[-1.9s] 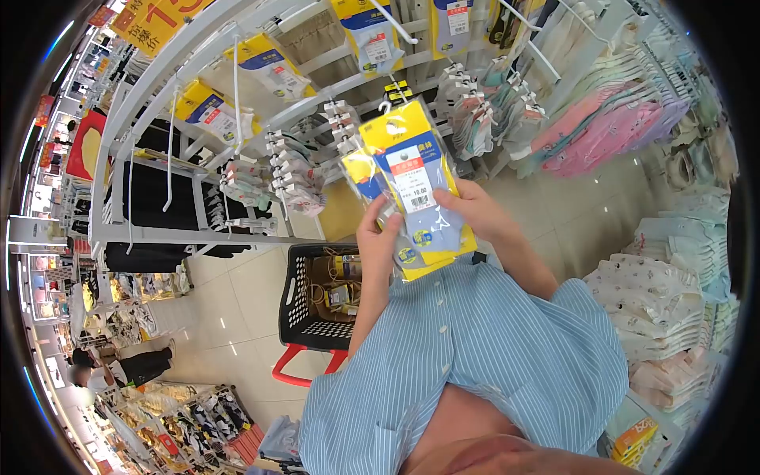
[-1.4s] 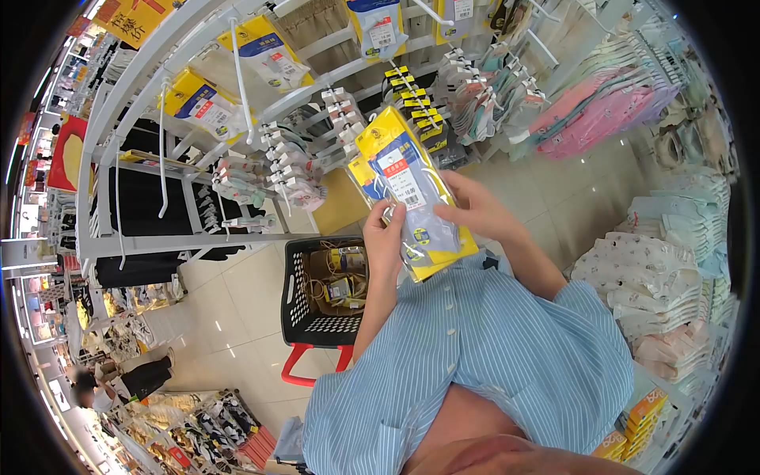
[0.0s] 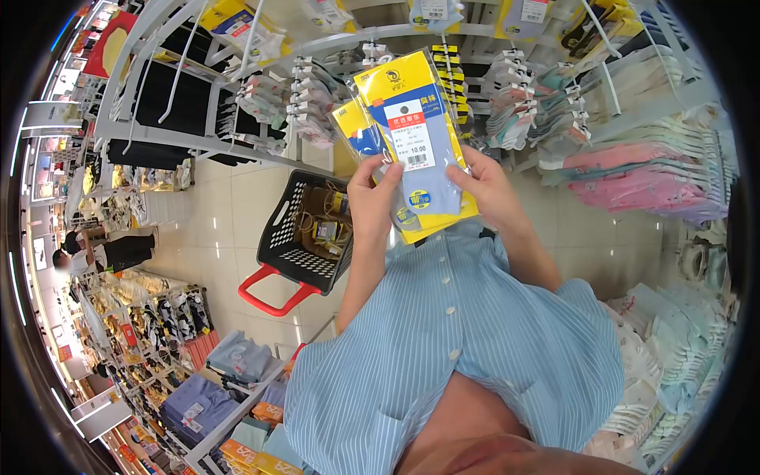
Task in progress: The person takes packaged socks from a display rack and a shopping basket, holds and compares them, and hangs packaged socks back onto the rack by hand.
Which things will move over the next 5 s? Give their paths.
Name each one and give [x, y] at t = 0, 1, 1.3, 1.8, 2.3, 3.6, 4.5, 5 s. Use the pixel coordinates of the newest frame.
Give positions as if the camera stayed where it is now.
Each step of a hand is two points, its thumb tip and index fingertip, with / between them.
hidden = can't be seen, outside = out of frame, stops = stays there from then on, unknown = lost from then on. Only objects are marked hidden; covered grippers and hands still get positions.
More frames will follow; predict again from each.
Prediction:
lavender socks in yellow pack: [414, 142] [483, 133] [482, 131] [452, 130] [455, 111] [486, 82] [469, 107] [482, 30]
grey socks in yellow pack: [363, 140] [432, 120] [432, 121] [401, 124] [407, 155] [397, 175] [391, 186] [393, 186]
left hand: [399, 166]/[392, 157] [468, 155]/[459, 148] [467, 154]/[460, 147] [438, 149]/[428, 143] [410, 150]/[406, 142] [392, 169]/[387, 163] [383, 183]/[380, 177] [385, 182]/[382, 177]
right hand: [450, 169]/[438, 150] [518, 160]/[503, 145] [517, 158]/[502, 144] [490, 149]/[479, 130] [484, 134]/[479, 120] [512, 106]/[509, 93] [493, 129]/[489, 118] [512, 65]/[512, 52]

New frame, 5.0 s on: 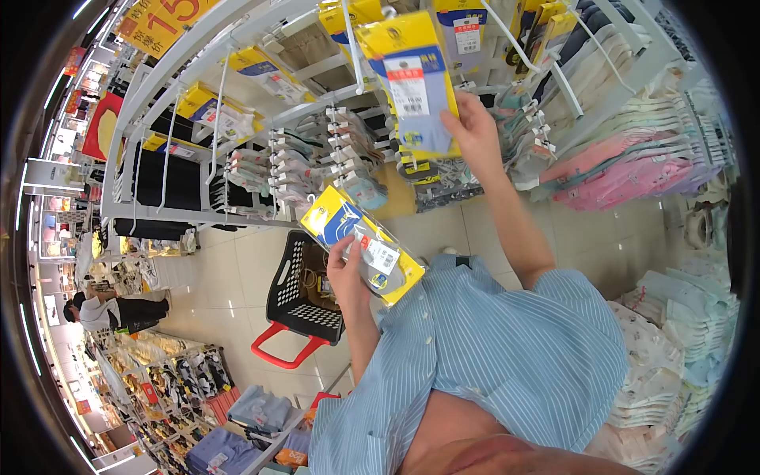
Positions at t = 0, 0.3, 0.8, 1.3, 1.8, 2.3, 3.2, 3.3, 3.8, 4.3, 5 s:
lavender socks in yellow pack: [411, 85] [384, 66] [381, 62] [381, 55] [367, 63] stops
grey socks in yellow pack: [363, 246] [360, 252] [359, 254] [362, 252] [354, 227] [378, 203] [288, 217] [281, 218] [269, 216] [300, 199] [417, 161]
black socks in yellow pack: hidden hidden hidden hidden hidden [340, 226] [258, 246] [251, 246] [246, 236] [274, 233] [324, 224]
left hand: [355, 243]/[352, 239] [351, 250]/[348, 244] [350, 253]/[346, 248] [352, 252]/[349, 246] [362, 233]/[348, 218] [363, 234]/[320, 223] [267, 251]/[253, 238] [261, 250]/[247, 237] [260, 246]/[244, 226] [271, 240]/[265, 216] [309, 219]/[308, 205]
right hand: [443, 113]/[443, 99] [417, 86]/[415, 71] [409, 78]/[407, 65] [409, 74]/[407, 62] [388, 208]/[385, 178] [401, 202]/[395, 180] [302, 218]/[300, 195] [295, 220]/[293, 196] [280, 225]/[285, 199] [312, 210]/[319, 187] [435, 168]/[442, 155]

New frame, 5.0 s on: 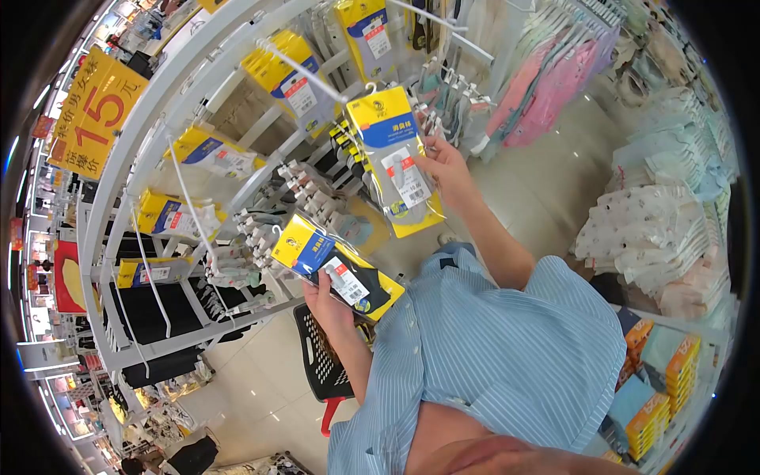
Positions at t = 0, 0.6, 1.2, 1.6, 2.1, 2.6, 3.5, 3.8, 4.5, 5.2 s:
grey socks in yellow pack: [397, 160] [435, 116] [427, 131] [413, 146] [385, 103] [362, 96] [419, 146] [425, 143] [426, 138] [428, 134]
black socks in yellow pack: [338, 268] [405, 215] [448, 200] [446, 211] [438, 215] [431, 236] [458, 214] [468, 211] [470, 207] [471, 202]
left hand: [322, 271]/[313, 259] [394, 219]/[376, 209] [443, 191]/[434, 186] [436, 197]/[430, 196] [436, 215]/[425, 211] [426, 236]/[416, 232] [446, 198]/[440, 199] [449, 198]/[444, 195] [452, 195]/[445, 190] [454, 190]/[448, 187]
right hand: [417, 157]/[414, 144] [450, 110]/[443, 103] [443, 121]/[432, 113] [442, 141]/[420, 125] [418, 103]/[399, 90] [392, 93]/[375, 84] [443, 143]/[428, 135] [453, 139]/[433, 128] [455, 133]/[437, 124] [459, 132]/[440, 123]

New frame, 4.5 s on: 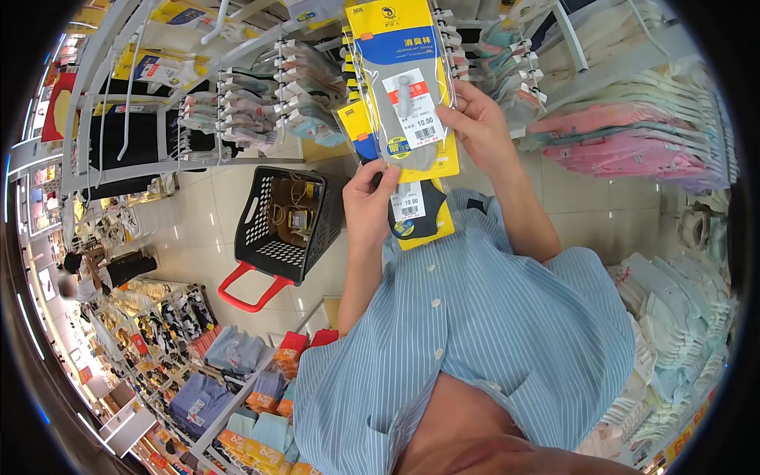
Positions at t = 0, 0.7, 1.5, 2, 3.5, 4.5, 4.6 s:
left hand: [395, 170]/[395, 160] [402, 167]/[402, 158] [410, 171]/[405, 164] stops
right hand: [441, 108]/[433, 83] [448, 109]/[440, 84] [425, 110]/[444, 74] [438, 107]/[438, 80] [443, 103]/[436, 85] [431, 118]/[446, 78] [430, 119]/[446, 78]

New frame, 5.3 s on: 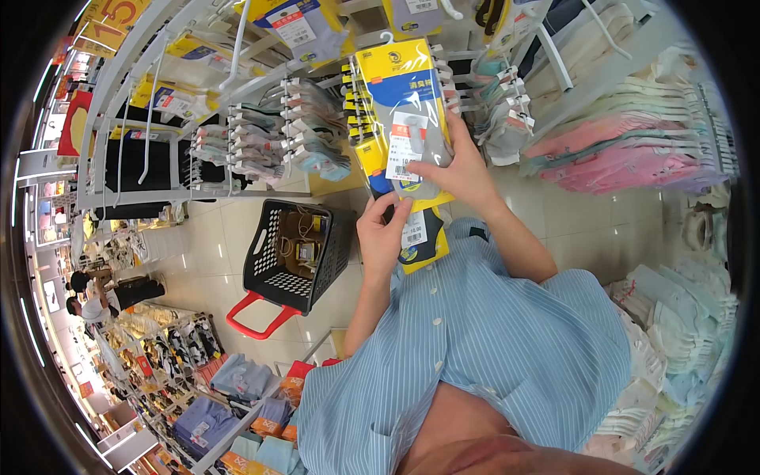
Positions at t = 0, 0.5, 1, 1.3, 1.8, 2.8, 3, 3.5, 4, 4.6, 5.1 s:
grey socks in yellow pack: [406, 125] [408, 126] [422, 123] [434, 116] [420, 111] [309, 41] [315, 41] [302, 35] stops
black socks in yellow pack: [412, 223] [412, 221] [431, 218] [438, 215] [421, 213] [258, 189] [248, 186] [246, 188] [243, 200] [234, 212] [226, 214]
left hand: [409, 203]/[406, 195] [406, 201]/[404, 194] [407, 196]/[407, 190] [420, 193]/[417, 186] [415, 191]/[410, 187] [250, 192]/[221, 175] [240, 193]/[207, 177] [218, 200]/[214, 182] [219, 217]/[206, 196] [208, 226]/[202, 204] [213, 226]/[207, 203]
right hand: [414, 167]/[435, 110] [419, 162]/[432, 111] [444, 147]/[448, 111] [471, 134]/[465, 111] [457, 125]/[454, 103] [328, 47]/[331, 41] [334, 51]/[339, 45] [263, 195]/[263, 177] [243, 223]/[244, 208] [234, 233]/[237, 219] [239, 225]/[241, 209]

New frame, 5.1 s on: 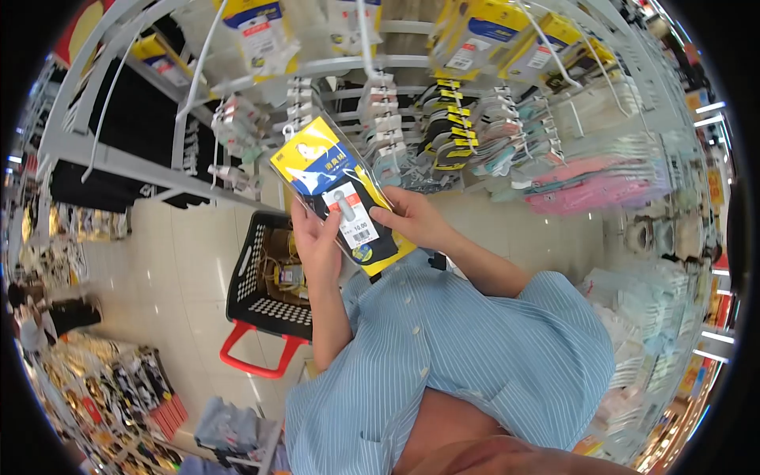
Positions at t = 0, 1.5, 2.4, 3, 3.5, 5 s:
black socks in yellow pack: [344, 198] [480, 56] stops
white socks in yellow pack: hidden hidden [311, 240] [311, 240] [311, 240] [296, 283]
left hand: [338, 210]/[306, 180] [365, 276]/[358, 274] [304, 327]/[304, 329] [304, 314]/[302, 317] [302, 314]/[299, 314] [293, 302]/[298, 304]
right hand: [375, 213]/[367, 195] [505, 128]/[516, 112] [354, 280]/[356, 273] [311, 258]/[315, 254] [319, 251]/[317, 239] [299, 282]/[296, 278]

